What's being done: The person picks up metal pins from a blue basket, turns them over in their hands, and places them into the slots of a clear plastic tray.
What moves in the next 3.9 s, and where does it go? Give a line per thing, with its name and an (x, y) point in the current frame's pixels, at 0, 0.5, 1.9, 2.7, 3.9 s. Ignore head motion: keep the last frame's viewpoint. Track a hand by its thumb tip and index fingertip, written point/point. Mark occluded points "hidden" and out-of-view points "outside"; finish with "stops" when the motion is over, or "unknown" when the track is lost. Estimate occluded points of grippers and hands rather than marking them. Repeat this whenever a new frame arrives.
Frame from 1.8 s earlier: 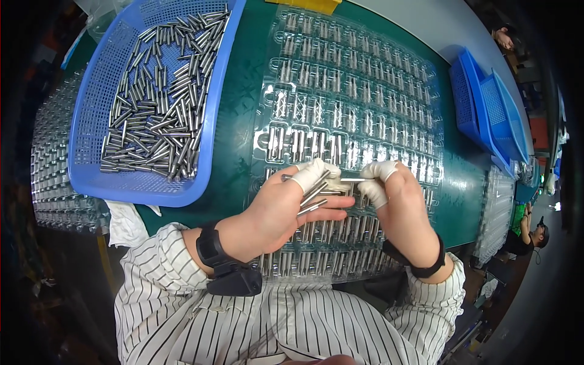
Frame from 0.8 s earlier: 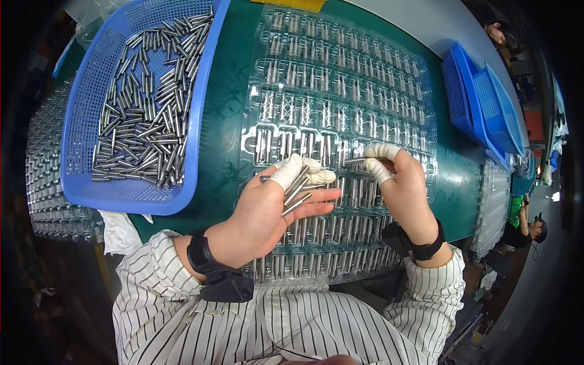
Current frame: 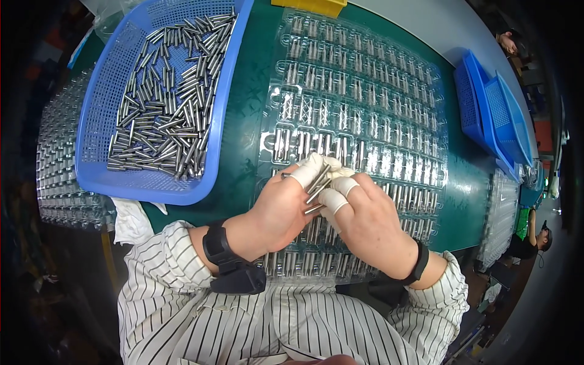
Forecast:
steel pin: hidden (365, 180) (389, 158) hidden (376, 162)
steel pin: hidden hidden hidden (329, 196) (382, 158)
left hand: (310, 157)/(338, 166) (302, 151)/(332, 160) (314, 152)/(344, 159) (322, 165)/(352, 167) unknown
right hand: (330, 211)/(323, 197) (368, 191)/(370, 186) (390, 168)/(401, 165) (345, 205)/(341, 189) (389, 170)/(393, 157)

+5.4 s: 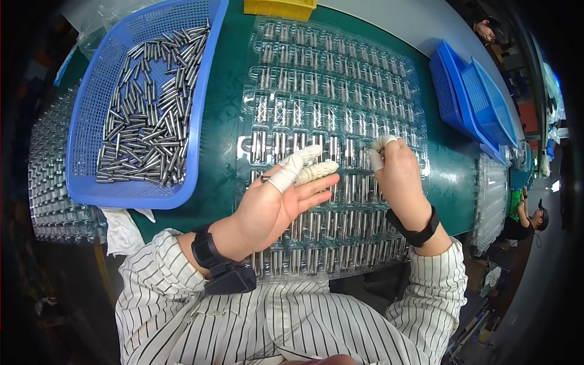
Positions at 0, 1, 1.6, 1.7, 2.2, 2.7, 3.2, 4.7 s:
steel pin: (272, 178) (336, 188) (337, 199) (336, 199) (341, 204) (343, 201) (380, 160) hidden
left hand: (295, 155)/(322, 151) (313, 180)/(326, 168) (325, 189)/(331, 192) (325, 188)/(330, 194) (324, 193)/(332, 194) (325, 196)/(338, 189) (312, 185)/(320, 168) (282, 331)/(259, 261)
right hand: (371, 159)/(378, 153) (345, 201)/(351, 190) (346, 212)/(349, 206) (346, 212)/(349, 207) (349, 218)/(354, 208) (357, 216)/(357, 214) (385, 168)/(391, 175) (472, 283)/(470, 260)

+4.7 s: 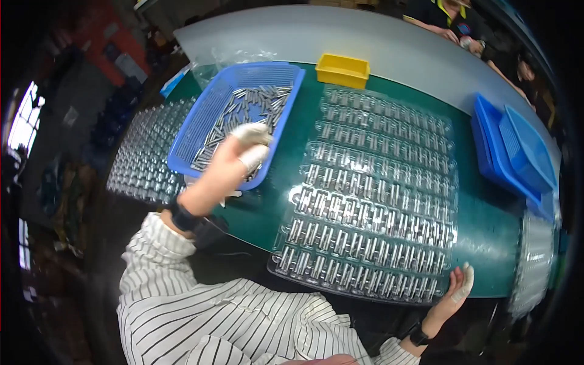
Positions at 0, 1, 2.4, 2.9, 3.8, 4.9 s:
left hand: (265, 152)/(267, 132) (304, 162)/(305, 156) (265, 179)/(271, 184) (272, 189)/(275, 182) (304, 204)/(305, 205) (288, 167)/(285, 185)
right hand: (468, 285)/(469, 266) (488, 278)/(485, 261) (472, 315)/(469, 301) (472, 315)/(466, 303) (476, 312)/(472, 303) (478, 308)/(474, 300)

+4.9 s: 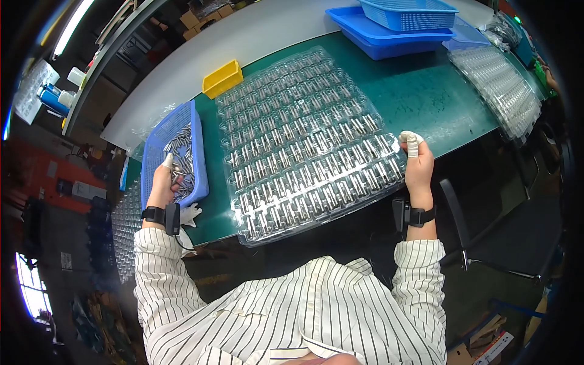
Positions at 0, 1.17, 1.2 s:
handful of metal pins: (175, 173) (159, 156) (162, 152)
left hand: (169, 154)/(176, 164) (148, 151)/(154, 153) (151, 146)/(157, 148)
right hand: (410, 135)/(403, 135) (389, 127)/(384, 127) (389, 127)/(384, 126)

